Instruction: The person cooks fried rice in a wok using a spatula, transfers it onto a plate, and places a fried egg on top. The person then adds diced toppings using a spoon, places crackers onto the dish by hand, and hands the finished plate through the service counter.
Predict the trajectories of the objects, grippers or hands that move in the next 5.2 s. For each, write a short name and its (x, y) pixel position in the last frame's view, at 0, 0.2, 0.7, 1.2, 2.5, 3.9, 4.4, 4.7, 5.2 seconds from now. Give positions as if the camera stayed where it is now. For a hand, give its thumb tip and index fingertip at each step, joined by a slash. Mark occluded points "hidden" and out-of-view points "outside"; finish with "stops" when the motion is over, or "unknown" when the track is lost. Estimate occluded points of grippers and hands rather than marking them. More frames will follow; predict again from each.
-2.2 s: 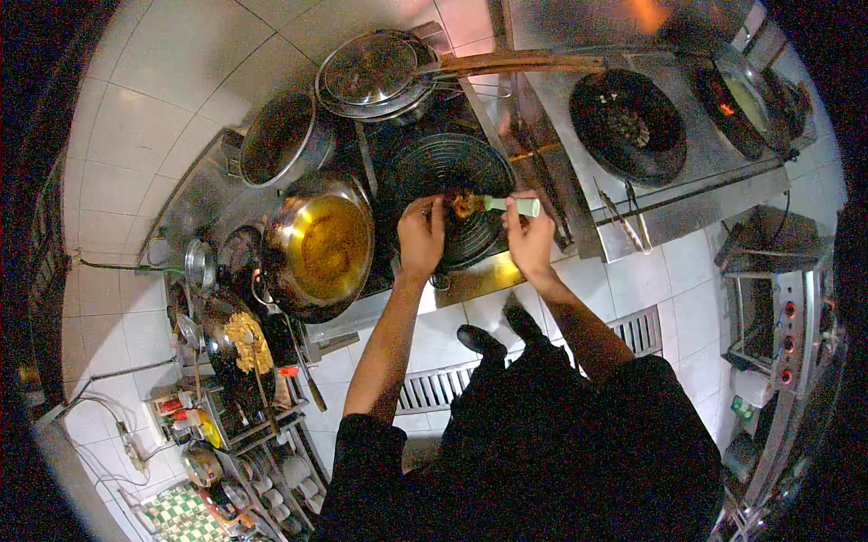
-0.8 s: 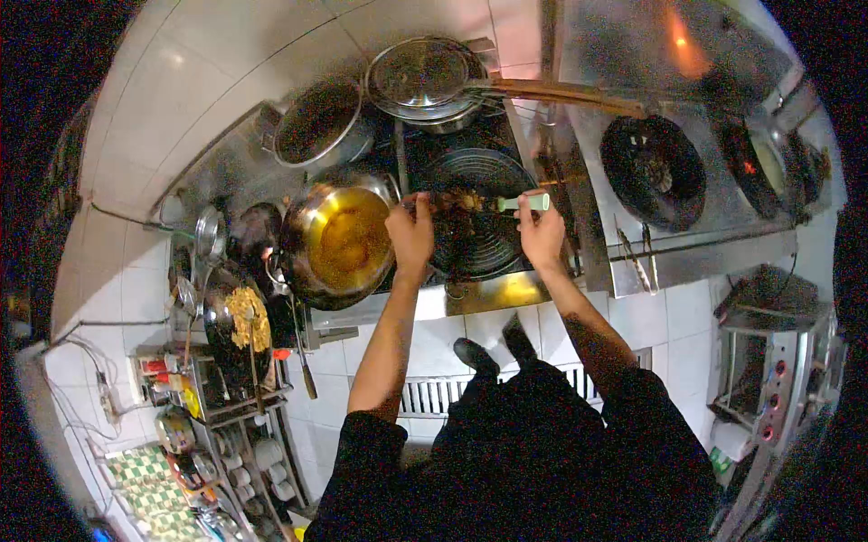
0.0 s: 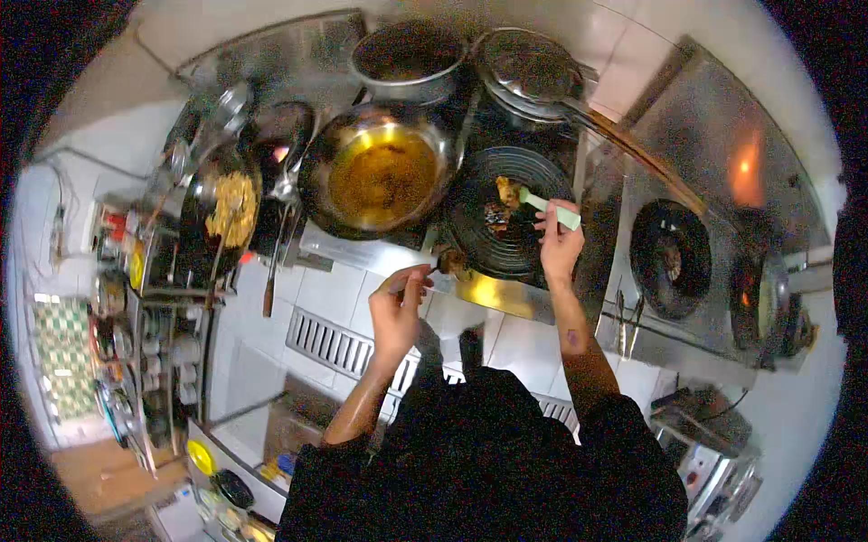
light green basting brush: (545, 207) (536, 202) (323, 367) outside (483, 334) (533, 187) (327, 391) outside outside
small metal spoon: (437, 267) (393, 319) (312, 502) outside (315, 488) (334, 400) outside outside outside
left hand: (418, 271)/(426, 269) (375, 329)/(386, 324) (310, 510)/(313, 498) outside (296, 507)/(305, 496) (311, 423)/(326, 412) outside/(309, 541) outside outside
right hand: (553, 206)/(550, 205) (544, 204)/(546, 200) (327, 368)/(326, 355) outside (518, 336)/(501, 330) (548, 180)/(550, 175) (323, 385)/(322, 377) outside outside

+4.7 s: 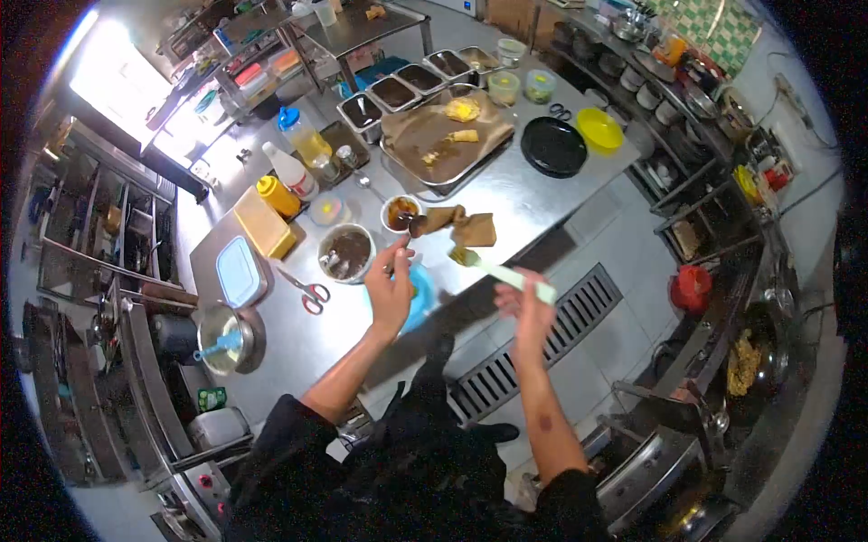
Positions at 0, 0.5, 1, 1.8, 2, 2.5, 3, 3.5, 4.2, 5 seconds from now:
light green basting brush: (505, 275) (424, 226) stops
small metal spoon: (410, 236) (396, 236) (383, 241) hidden hidden hidden hidden hidden hidden hidden
left hand: (401, 252)/(407, 243) (386, 238)/(380, 226) (374, 239)/(362, 235) (574, 362)/(587, 332) (605, 399)/(608, 369) (615, 394)/(631, 380) (634, 402)/(637, 392) (613, 406)/(618, 397) (611, 431)/(609, 424) (582, 405)/(593, 410)
right hand: (531, 280)/(518, 274) (418, 230)/(424, 228) (526, 374)/(525, 369) (555, 534)/(555, 534) outside outside outside outside outside outside

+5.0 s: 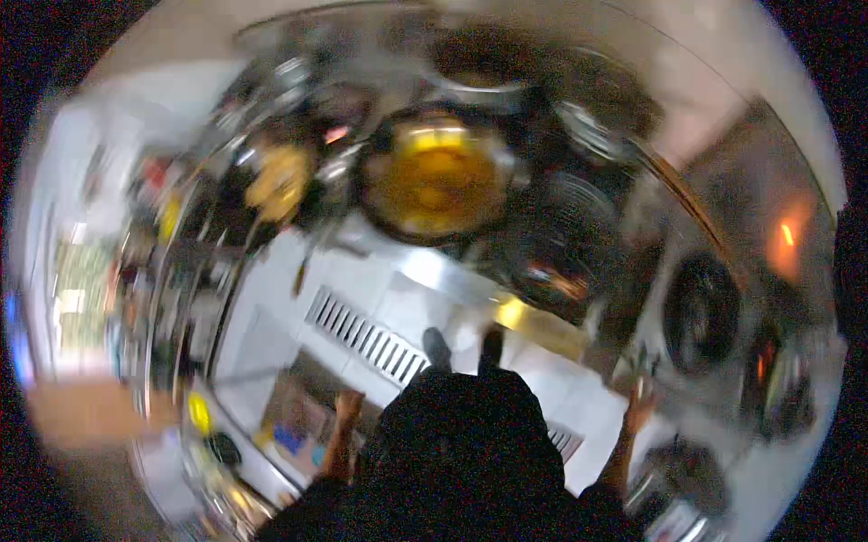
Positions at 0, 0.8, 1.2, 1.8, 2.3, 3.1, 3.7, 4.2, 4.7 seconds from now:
tall red squeeze bottle: (153, 173) (153, 173) (153, 173) (153, 173) (151, 171) (165, 168) (246, 183) (242, 179) (200, 169)
left hand: (361, 403)/(359, 392) (334, 406)/(335, 410) (265, 405)/(267, 407) (204, 353)/(209, 356) (179, 326)/(183, 329) (189, 329)/(194, 331) (198, 304)/(202, 306) (193, 296)/(193, 299) (184, 297)/(185, 297)
right hand: (630, 391)/(646, 383) (462, 310)/(463, 294) (221, 326)/(217, 316) (141, 193)/(149, 181) (146, 173)/(151, 162) (158, 175)/(168, 150) (228, 187)/(242, 170) (223, 181)/(237, 167) (189, 157)/(196, 140)

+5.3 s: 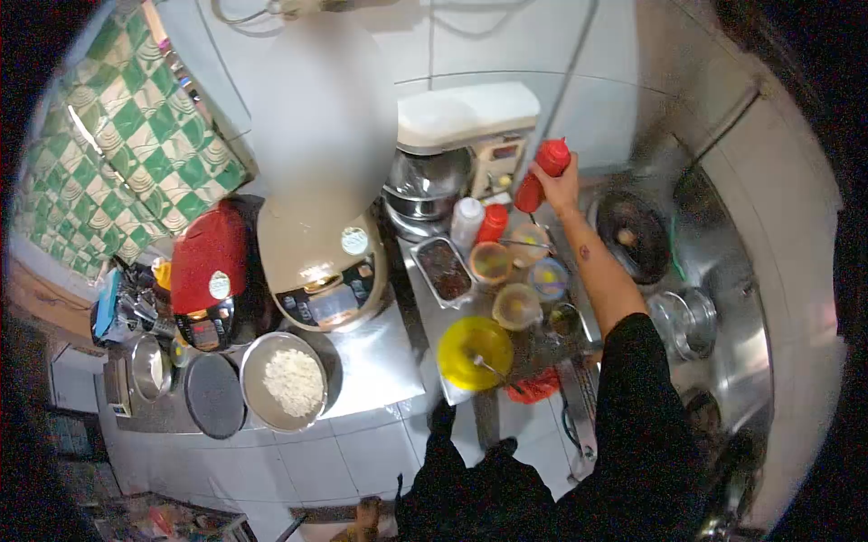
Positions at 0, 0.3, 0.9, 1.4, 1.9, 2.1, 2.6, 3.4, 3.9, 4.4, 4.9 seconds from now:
tall red squeeze bottle: (541, 176) (520, 193) (521, 209) stops
brown cloth: hidden hidden hidden outside outside outside outside outside (702, 525) (706, 491) (713, 486)
black wok with fried rice: (661, 487) (661, 487) (661, 487) (661, 487) (661, 487) (661, 487) (661, 487) (667, 493) (696, 459) (702, 438) (705, 438)
long metal spatula with wooden handle: (636, 528) (636, 528) (636, 528) (636, 528) (636, 528) (636, 528) (636, 528) (636, 528) (686, 497) (694, 475) (694, 475)
left hand: (375, 495)/(386, 492) (377, 496)/(381, 496) (528, 456)/(520, 458) (566, 540)/(561, 533) outside/(555, 539) outside outside outside (682, 498)/(679, 499) (686, 476)/(682, 475) (685, 479)/(687, 476)
right hand: (531, 163)/(555, 153) (511, 184)/(526, 172) (558, 515)/(555, 514) outside outside outside outside outside (695, 530)/(698, 525) (613, 515)/(616, 515) (604, 500)/(603, 498)

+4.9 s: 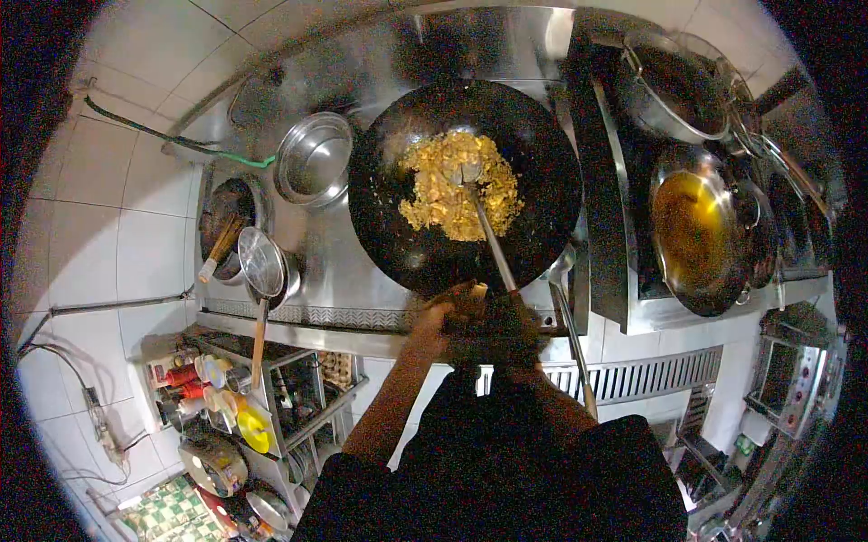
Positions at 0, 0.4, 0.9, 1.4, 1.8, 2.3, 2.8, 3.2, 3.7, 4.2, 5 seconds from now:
brown cloth: (464, 305) (459, 315) (455, 320) (446, 327) (463, 312) (427, 338) (431, 314) (445, 304) (449, 299) (439, 312) (445, 311)
black wok with fried rice: (464, 190) (463, 190) (461, 188) (459, 190) (466, 188) (445, 194) (457, 185) stops
long metal spatula with wooden handle: (494, 248) (494, 248) (494, 248) (494, 248) (494, 248) (511, 223) (514, 284) (493, 236) (491, 271) (500, 257) (455, 149)
left hand: (459, 306)/(474, 284) (456, 307)/(475, 290) (456, 302)/(473, 293) (455, 305)/(464, 297) (454, 304)/(466, 298) (452, 327)/(468, 310) (442, 291)/(464, 281) (461, 295)/(471, 284) (457, 281)/(466, 271) (450, 276)/(454, 263) (449, 294)/(454, 291)
right hand: (495, 351)/(506, 340) (493, 354)/(504, 341) (513, 365)/(519, 356) (518, 360)/(519, 354) (525, 371)/(527, 363) (527, 271)/(530, 251) (539, 323)/(540, 308) (520, 288)/(514, 250) (503, 321)/(498, 288) (527, 287)/(519, 257) (479, 172)/(451, 154)

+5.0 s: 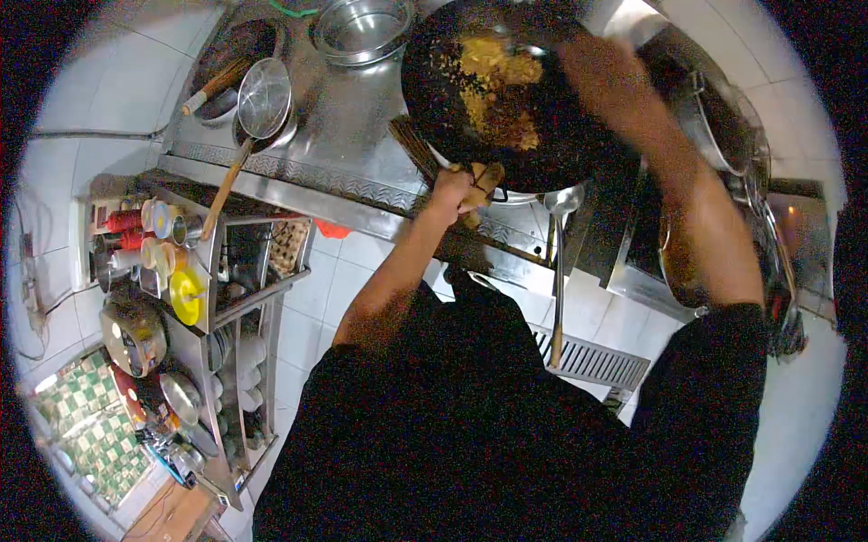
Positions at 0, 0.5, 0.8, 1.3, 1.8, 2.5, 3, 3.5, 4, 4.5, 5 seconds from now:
brown cloth: (480, 186) (487, 234) (465, 254) (464, 248) (454, 278) (464, 246) (488, 183) stops
black wok with fried rice: (507, 92) (492, 138) (488, 154) (484, 156) (479, 176) (496, 153) (505, 95) stops
long metal spatula with wooden handle: (545, 54) (546, 231) (520, 200) (529, 246) (531, 239) (546, 243) (508, 159) (528, 160) (612, 157) (533, 157) (539, 154)
left hand: (468, 182)/(474, 181) (473, 230)/(480, 216) (453, 256)/(460, 257) (461, 244)/(465, 247) (449, 265)/(460, 269) (458, 242)/(465, 244) (485, 181)/(487, 186) (475, 183)/(481, 176) (477, 177)/(478, 177) (479, 182)/(481, 171) (480, 186)/(484, 178)
right hand: (577, 75)/(562, 50) (570, 303)/(574, 283) (530, 287)/(541, 265) (539, 321)/(551, 296) (540, 325)/(557, 300) (565, 316)/(572, 284) (524, 213)/(524, 174) (551, 187)/(541, 150) (672, 159)/(674, 153) (547, 202)/(548, 168) (548, 194)/(551, 165)

